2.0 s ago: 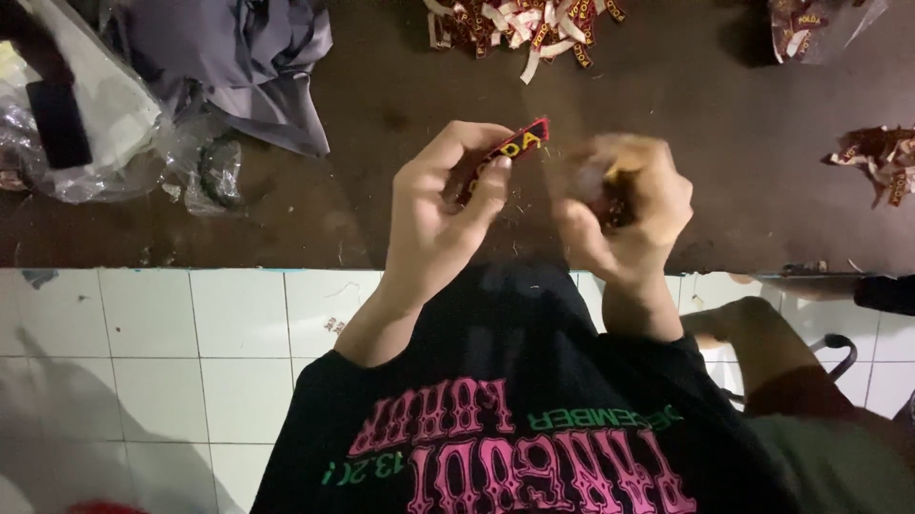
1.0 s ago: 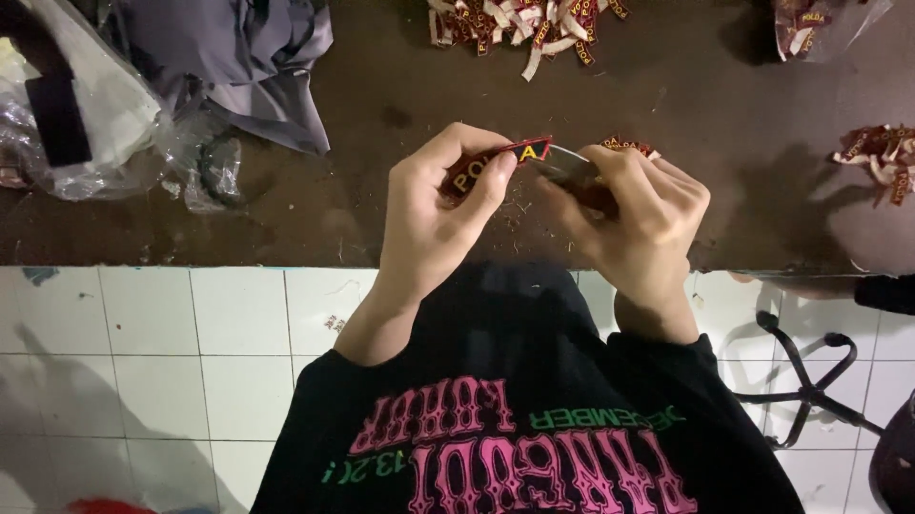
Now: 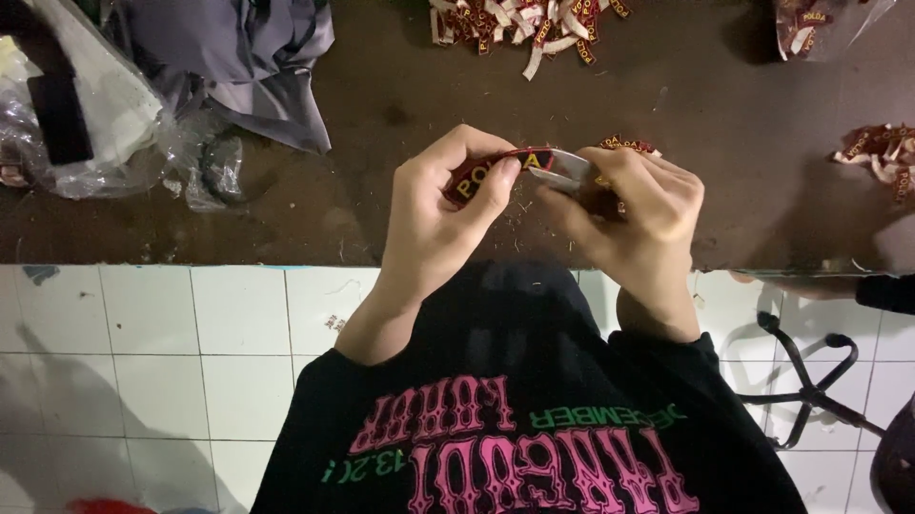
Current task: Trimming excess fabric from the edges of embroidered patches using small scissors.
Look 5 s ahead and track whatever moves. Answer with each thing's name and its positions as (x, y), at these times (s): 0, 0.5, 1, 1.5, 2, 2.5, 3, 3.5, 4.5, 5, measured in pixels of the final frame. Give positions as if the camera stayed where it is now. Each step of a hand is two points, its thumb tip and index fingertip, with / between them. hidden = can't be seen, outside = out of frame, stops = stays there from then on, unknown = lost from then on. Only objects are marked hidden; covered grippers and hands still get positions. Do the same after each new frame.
small metal thread snips: (583, 180) (595, 194) (593, 184) (580, 170) (561, 178) (563, 178) (559, 179) (590, 164) (587, 170) (596, 164)
curved red-edged POLDA patch: (497, 167) (505, 171) (503, 172) (484, 149) (489, 156) (487, 160) (483, 161) (497, 171) (498, 159) (502, 159)
left hand: (514, 168)/(520, 173) (527, 169)/(522, 176) (526, 167)/(527, 169) (495, 146)/(502, 145) (506, 155)/(515, 152) (503, 157)/(511, 158) (501, 158)/(508, 164) (517, 169)/(528, 173) (513, 154)/(533, 144) (521, 157)/(537, 148)
right hand: (535, 190)/(579, 171) (539, 162)/(554, 152) (552, 166)/(560, 174) (540, 191)/(580, 146) (529, 173)/(557, 164) (538, 175)/(562, 172) (526, 174)/(555, 173) (539, 131)/(555, 151) (553, 180)/(586, 173) (564, 177)/(582, 154)

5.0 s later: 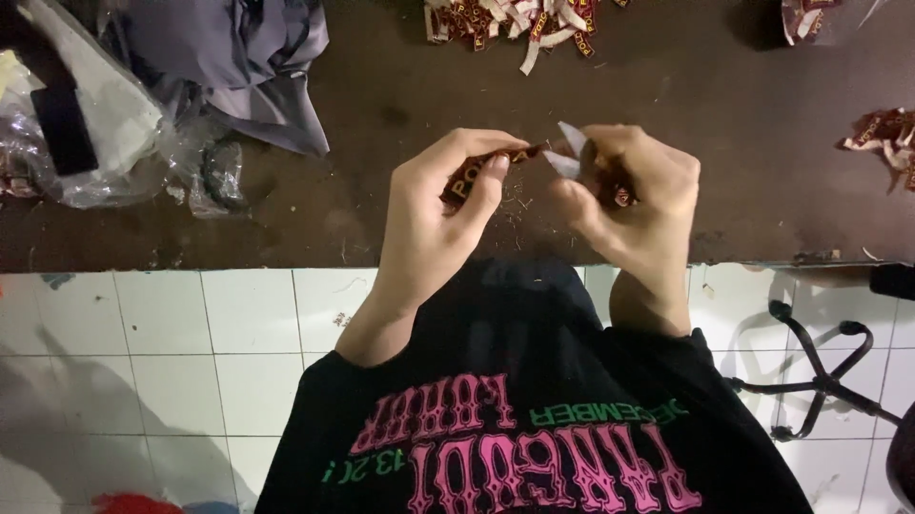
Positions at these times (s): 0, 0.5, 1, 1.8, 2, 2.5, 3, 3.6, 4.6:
small metal thread snips: (586, 164) (575, 166) (597, 196) (557, 190) (576, 217) (563, 177) (569, 174) (609, 145) (674, 109)
curved red-edged POLDA patch: (488, 163) (487, 175) (491, 176) (501, 189) (499, 169) (503, 171) (504, 162) (501, 168) (554, 135)
left hand: (505, 161)/(524, 151) (505, 169)/(506, 177) (503, 173)/(507, 169) (518, 181)/(518, 179) (511, 158)/(512, 156) (509, 159)/(519, 155) (512, 156)/(525, 145) (514, 164)/(526, 158) (502, 166)/(510, 148)
right hand: (553, 179)/(573, 154) (537, 186)/(560, 143) (559, 198)/(595, 172) (545, 178)/(558, 166) (568, 193)/(557, 194) (538, 189)/(561, 164) (541, 185)/(558, 169) (550, 125)/(556, 136) (620, 97)/(616, 121)

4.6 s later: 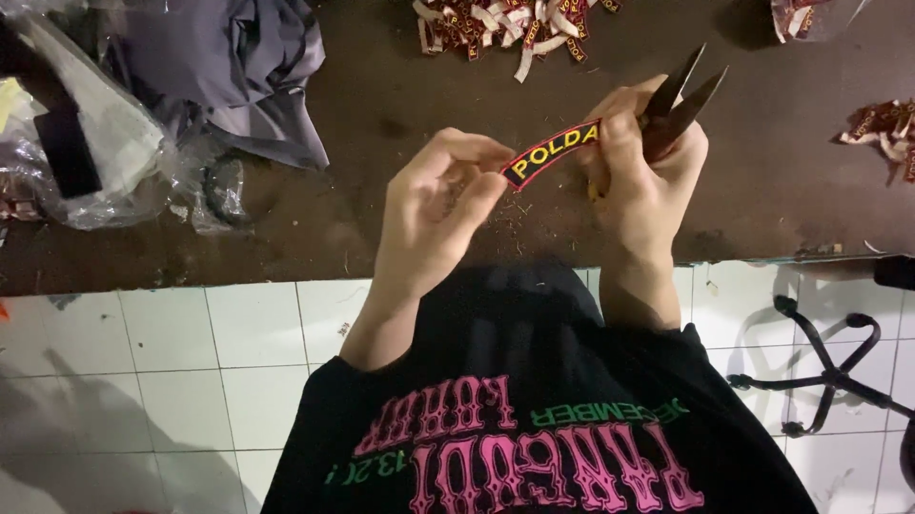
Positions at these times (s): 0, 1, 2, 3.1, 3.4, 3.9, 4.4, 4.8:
small metal thread snips: (669, 117) (555, 191) (545, 191) (555, 191) (542, 193) (581, 206) (543, 183) (566, 192)
curved red-edged POLDA patch: (552, 147) (541, 150) (534, 148) (543, 149) (532, 138) (546, 130) (539, 117) (531, 124)
left hand: (502, 179)/(509, 161) (496, 172)/(498, 187) (491, 174)/(500, 174) (480, 169)/(498, 163) (484, 171)/(496, 163) (494, 177)/(503, 167) (499, 172)/(505, 164) (488, 165)/(493, 156)
right hand: (615, 108)/(612, 130) (528, 199)/(568, 189) (519, 207)/(530, 172) (519, 208)/(543, 165) (513, 210)/(532, 174) (538, 189)/(554, 179) (526, 164)/(530, 157) (521, 206)/(553, 168)

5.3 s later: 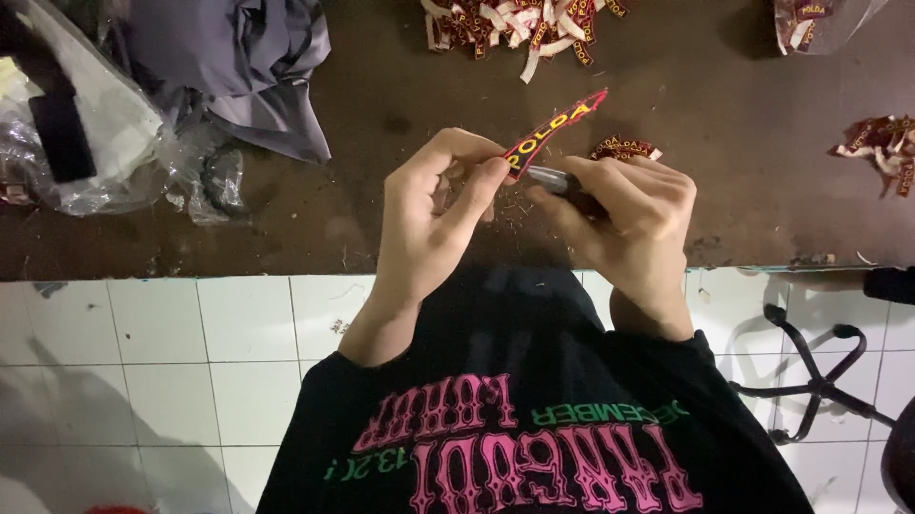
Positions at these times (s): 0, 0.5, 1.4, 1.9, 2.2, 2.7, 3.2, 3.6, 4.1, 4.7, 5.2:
small metal thread snips: (568, 186) (561, 198) (565, 211) (656, 209) (651, 200) (605, 218) (619, 219) (631, 208) (662, 160) (722, 106) (631, 56)
curved red-edged POLDA patch: (552, 128) (558, 142) (557, 183) (557, 185) (558, 191) (554, 189) (551, 193) (575, 198) (573, 152) (678, 85) hidden
left hand: (503, 164)/(510, 159) (505, 181)/(512, 175) (510, 188)/(519, 202) (508, 190)/(517, 203) (556, 226)/(539, 190) (542, 189)/(549, 199) (551, 201)/(552, 203) (558, 202)/(550, 202) (519, 163)/(536, 153) (474, 143)/(487, 144) (503, 224)/(498, 205)
right hand: (526, 191)/(553, 170) (526, 203)/(554, 186) (541, 222)/(559, 202) (605, 208)/(621, 175) (587, 184)/(601, 183) (570, 236)/(598, 215) (580, 231)/(606, 201) (576, 204)/(591, 171) (607, 149)/(614, 176) (701, 93)/(696, 93) (620, 80)/(637, 73)

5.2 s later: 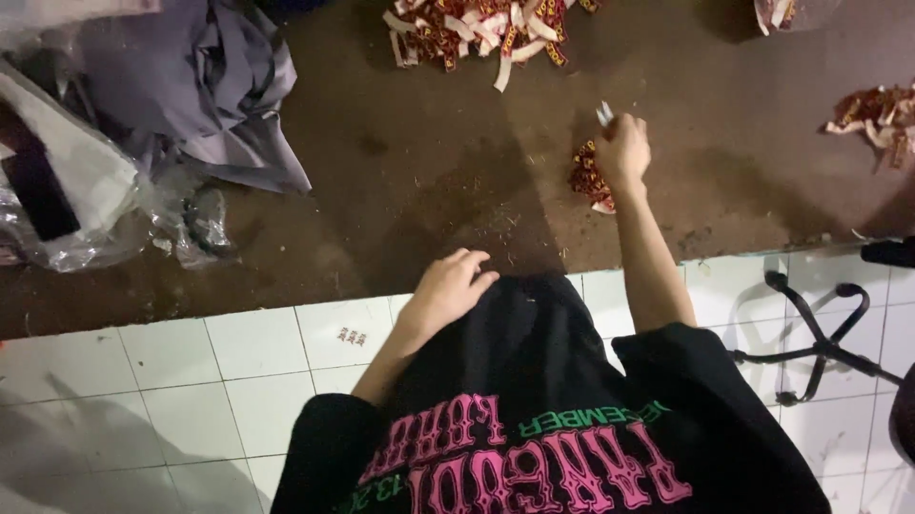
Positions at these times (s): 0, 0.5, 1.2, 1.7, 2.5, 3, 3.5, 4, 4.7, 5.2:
small metal thread snips: (606, 117) (582, 154) (531, 230) (595, 226) (641, 231) (572, 246) (578, 253) (577, 247) (614, 275) (578, 248)
curved red-edged POLDA patch: hidden hidden (514, 210) (512, 211) (544, 227) (520, 216) (519, 225) (516, 223) (525, 231) (512, 207)
left hand: (492, 276)/(488, 258) (499, 289)/(493, 271) (521, 245)/(511, 212) (503, 222)/(501, 203) (516, 245)/(523, 235) (481, 224)/(488, 211) (487, 233)/(494, 221) (483, 238)/(490, 224) (491, 236)/(507, 217) (492, 238)/(506, 221)
right hand: (598, 138)/(612, 131) (529, 112)/(578, 94) (517, 232)/(528, 212) (552, 215)/(564, 180) (577, 216)/(597, 227) (533, 260)/(568, 233) (537, 255)/(566, 253) (539, 247)/(572, 242) (547, 253)/(567, 238) (538, 210)/(527, 218)

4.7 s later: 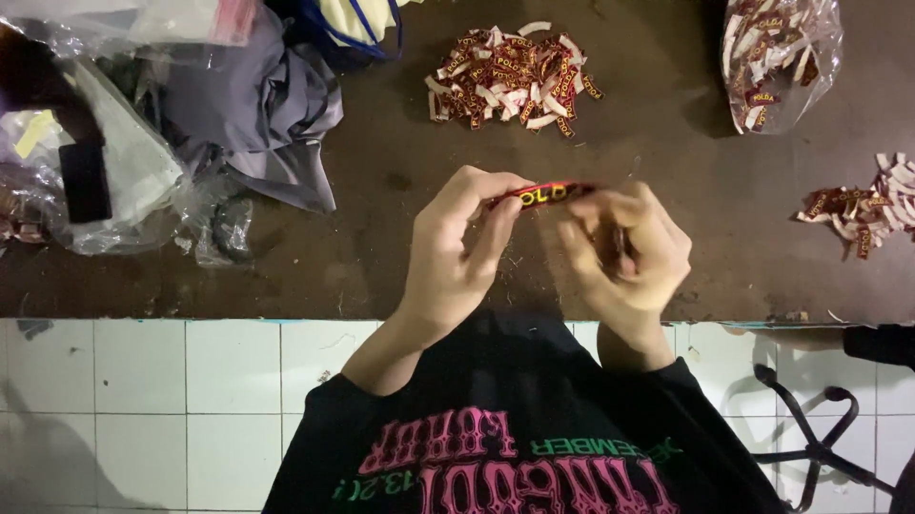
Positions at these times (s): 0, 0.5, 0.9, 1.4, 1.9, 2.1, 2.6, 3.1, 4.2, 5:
small metal thread snips: (618, 243) (588, 214) (597, 227) (564, 211) (559, 208) (544, 197) (554, 209) (609, 194) (557, 216) (558, 219)
curved red-edged POLDA patch: (543, 194) (532, 174) (509, 163) (514, 173) (523, 184) (515, 200) (518, 190) (522, 194) (518, 181) (521, 191)
left hand: (513, 197)/(527, 182) (513, 202)/(528, 184) (485, 181)/(491, 170) (487, 189)/(496, 179) (492, 199)/(504, 195) (502, 203)/(515, 203) (485, 199)/(507, 193) (490, 199)/(506, 189) (484, 192)/(499, 177) (492, 199)/(505, 193)
right hand: (559, 222)/(577, 210) (554, 180)/(545, 185) (554, 203)/(557, 214) (534, 215)/(564, 193) (525, 221)/(558, 194) (543, 214)/(536, 207) (531, 226)/(554, 201) (547, 221)/(587, 166) (531, 220)/(559, 204) (528, 226)/(555, 208)

